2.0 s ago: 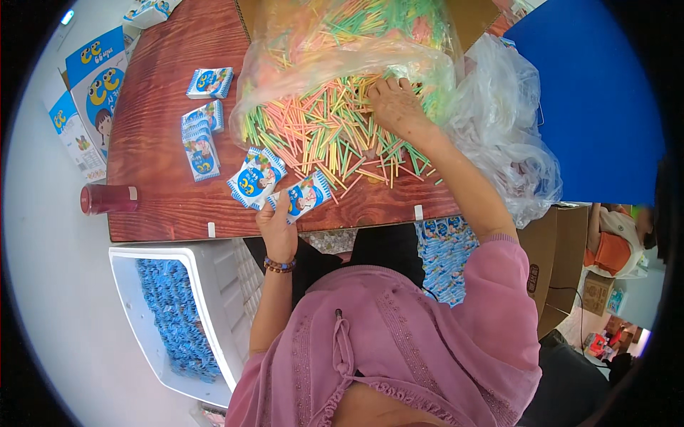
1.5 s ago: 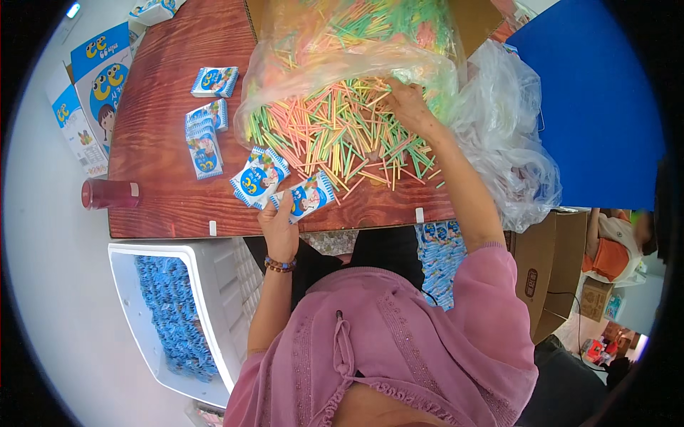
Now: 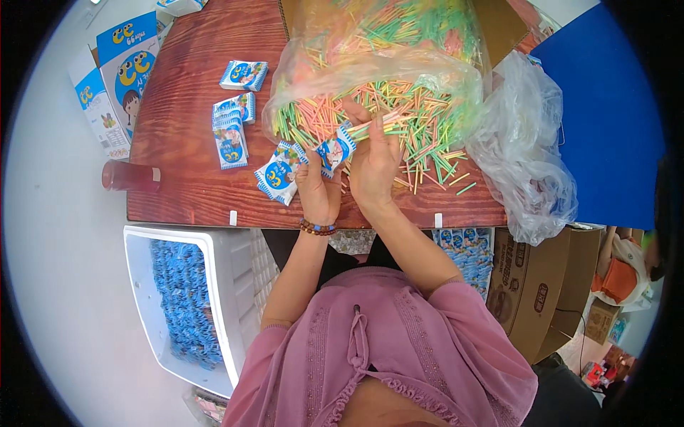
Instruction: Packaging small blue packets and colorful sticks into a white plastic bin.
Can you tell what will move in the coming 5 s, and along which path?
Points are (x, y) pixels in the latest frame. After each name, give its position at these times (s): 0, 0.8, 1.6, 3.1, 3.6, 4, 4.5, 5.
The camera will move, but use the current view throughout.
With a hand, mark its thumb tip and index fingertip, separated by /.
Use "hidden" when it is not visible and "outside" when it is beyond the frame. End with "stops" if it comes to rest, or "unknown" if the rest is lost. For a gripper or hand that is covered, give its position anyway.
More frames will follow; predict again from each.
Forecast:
small blue and white packet: (336, 149) (335, 135) (326, 153) (333, 137) (335, 130) (327, 133) (235, 153) (230, 154)
bunch of colorful sticks: (376, 125) (346, 117) hidden hidden hidden hidden hidden hidden
few colorful sticks: hidden hidden (384, 108) (346, 112) hidden hidden hidden hidden
left hand: (310, 151)/(322, 144) (311, 139)/(324, 129) (304, 156)/(317, 146) (309, 141)/(321, 131) (314, 137)/(324, 124) (333, 142)/(334, 128) (232, 152)/(230, 142) (277, 170)/(259, 164)
right hand: (384, 118)/(356, 106) (361, 111)/(349, 90) (395, 121)/(390, 115) (362, 103)/(345, 105) (344, 127)/(340, 119) (335, 126)/(330, 123) (238, 136)/(249, 133) (286, 122)/(291, 117)

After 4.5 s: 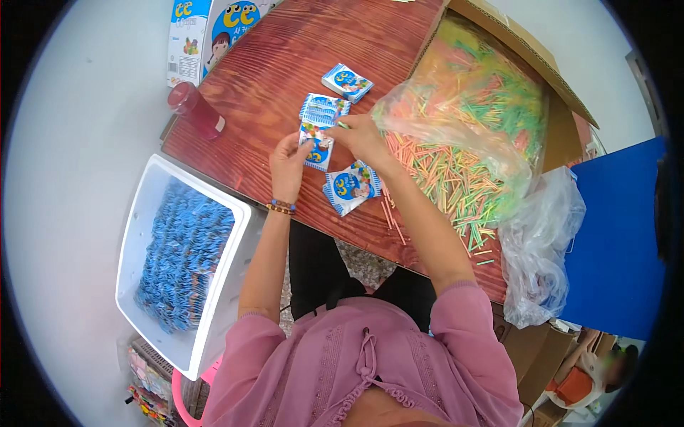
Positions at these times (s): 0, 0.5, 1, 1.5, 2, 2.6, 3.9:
small blue and white packet: (352, 185) (352, 185) (355, 184) (367, 191) (386, 199) (394, 210) (387, 221)
left hand: (314, 143)/(314, 133) (343, 179)/(329, 166) (343, 174)/(337, 165) (360, 185)/(362, 181) (363, 185)/(368, 185) (378, 196)/(385, 196) (371, 208)/(378, 209)
right hand: (327, 132)/(335, 135) (373, 143)/(376, 141) (403, 173)/(402, 170) (383, 189)/(378, 184) (415, 206)/(416, 192) (399, 231)/(393, 217) (464, 209)/(454, 193)

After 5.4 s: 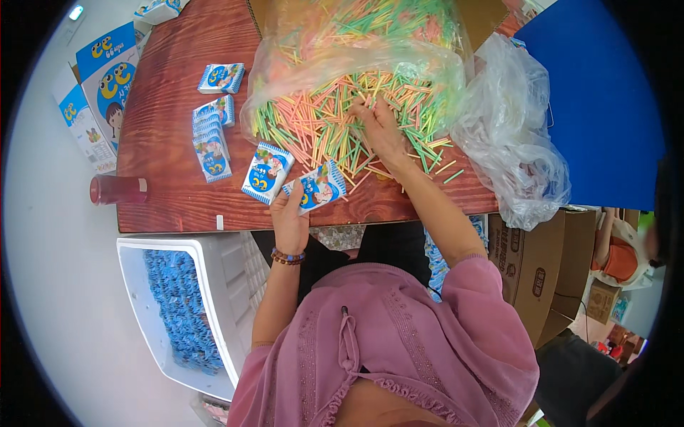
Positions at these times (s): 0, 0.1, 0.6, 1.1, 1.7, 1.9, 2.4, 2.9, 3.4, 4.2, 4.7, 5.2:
small blue and white packet: (316, 188) (315, 189) (317, 165) (325, 156) (325, 160) (326, 159) (319, 155) (287, 149) (220, 173) (215, 167) stops
small blue and white packet: (267, 173) (267, 173) (267, 173) (267, 173) (267, 173) (267, 173) (267, 173) (267, 173) (267, 173) (267, 173) (264, 166) (254, 164)
bunch of colorful sticks: (366, 104) (361, 106) (380, 107) (365, 121) (358, 129) (355, 129) (324, 137) hidden hidden hidden hidden hidden
left hand: (295, 185)/(302, 179) (294, 185)/(301, 179) (294, 165)/(304, 161) (304, 155)/(319, 155) (304, 155)/(319, 151) (304, 156)/(319, 152) (300, 152)/(315, 143) (263, 161)/(276, 141) (220, 174)/(217, 166) (263, 178)/(247, 179) (251, 176)/(240, 179) (247, 169)/(248, 164)
right hand: (359, 107)/(357, 102) (351, 113)/(350, 107) (390, 90)/(374, 96) (374, 108)/(360, 105) (367, 119)/(355, 118) (360, 120)/(349, 119) (331, 139)/(318, 112) (305, 144)/(298, 140) (225, 160)/(236, 165) (276, 159)/(280, 139) (276, 144)/(280, 139) (281, 148)/(282, 150)

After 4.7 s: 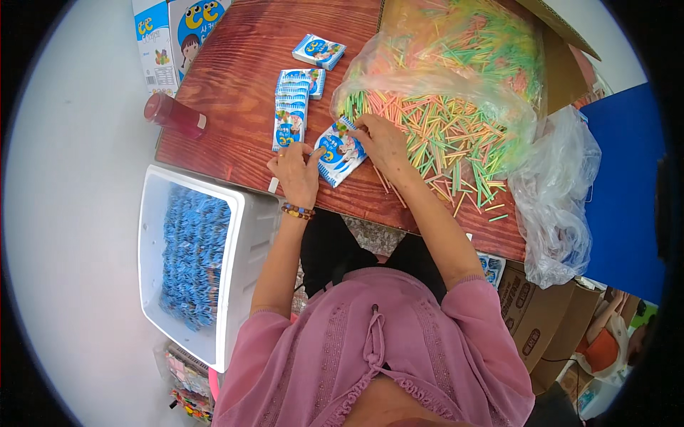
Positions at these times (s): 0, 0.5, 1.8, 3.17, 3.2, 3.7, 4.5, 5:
small blue and white packet: (339, 147) (336, 142) (375, 161) (373, 183) (373, 183) (373, 182) (374, 171) (400, 151)
bunch of colorful sticks: hidden hidden hidden (476, 126) (477, 125) (489, 117) (446, 128) (461, 134)
left hand: (320, 153)/(309, 151) (325, 144)/(327, 140) (352, 152)/(358, 154) (350, 174)/(359, 173) (350, 173)/(358, 172) (351, 173)/(358, 172) (349, 165)/(357, 165) (375, 146)/(386, 150)
right hand: (356, 131)/(361, 129) (364, 136)/(364, 139) (392, 178)/(387, 162) (482, 133)/(479, 126) (481, 132)/(480, 124) (485, 119)/(482, 113) (448, 127)/(438, 123) (476, 127)/(463, 113)

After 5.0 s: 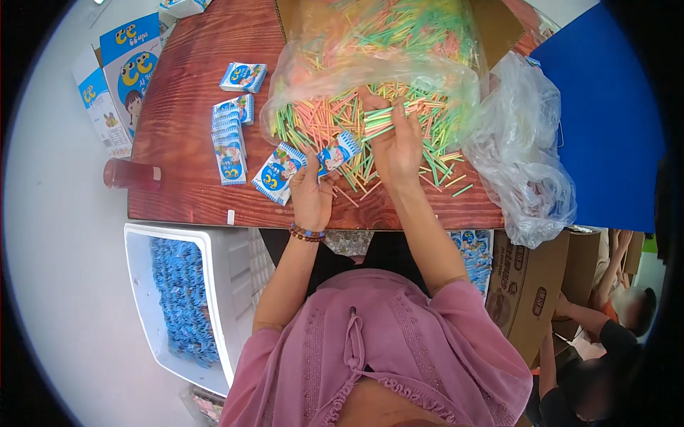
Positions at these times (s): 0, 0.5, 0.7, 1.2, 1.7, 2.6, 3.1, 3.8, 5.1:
small blue and white packet: (336, 154) (334, 155) (331, 160) (332, 151) (323, 155) (322, 145) (254, 164) (228, 171) (228, 171)
small blue and white packet: (279, 173) (279, 173) (279, 173) (279, 173) (279, 173) (279, 173) (279, 173) (279, 173) (307, 173)
bunch of colorful sticks: (388, 118) (371, 131) (361, 135) (366, 128) (327, 137) hidden hidden hidden hidden
left hand: (309, 156)/(321, 157) (307, 155)/(318, 153) (306, 155)/(319, 152) (305, 151)/(317, 149) (301, 154)/(314, 141) (297, 156)/(308, 142) (246, 178)/(242, 170) (271, 179)/(256, 170) (294, 173)/(295, 164)
right hand: (401, 107)/(385, 97) (379, 123)/(371, 116) (369, 128)/(361, 122) (355, 130)/(343, 122) (338, 130)/(318, 111) (334, 134)/(334, 143) (253, 156)/(262, 160) (357, 121)/(364, 117) (320, 163)/(319, 162)

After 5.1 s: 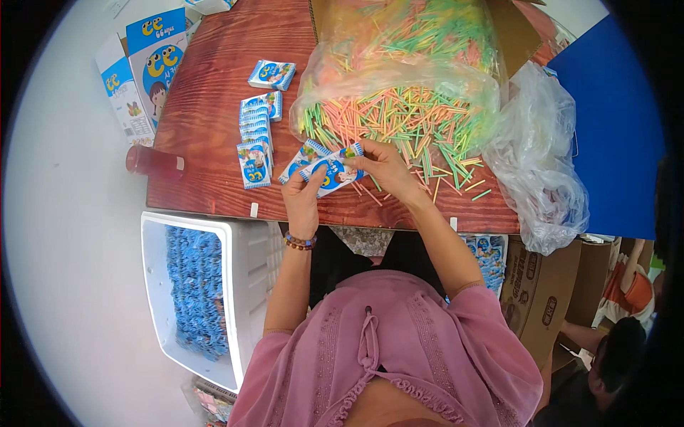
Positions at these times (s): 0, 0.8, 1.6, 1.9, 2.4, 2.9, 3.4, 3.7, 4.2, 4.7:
small blue and white packet: (335, 170) (356, 172) (368, 187) (367, 188) (367, 188) (363, 182) (360, 171) (372, 157) (366, 157) (364, 152)
bunch of colorful sticks: hidden hidden hidden hidden (453, 100) (419, 112) (426, 115) (413, 122) (406, 129) (374, 133)
left hand: (322, 168)/(323, 160) (330, 166)/(337, 162) (342, 180)/(354, 181) (341, 179)/(353, 180) (344, 179)/(354, 179) (338, 174)/(349, 175) (333, 167)/(343, 165) (344, 155)/(355, 156) (342, 153)/(354, 152) (341, 151)/(350, 147)
right hand: (348, 160)/(347, 160) (360, 194)/(351, 174) (464, 112)/(453, 105) (455, 110)/(447, 101) (455, 105)/(451, 94) (412, 118)/(411, 107) (417, 111)/(410, 109) (426, 110)/(417, 103) (401, 130)/(393, 124) (387, 126)/(370, 122)

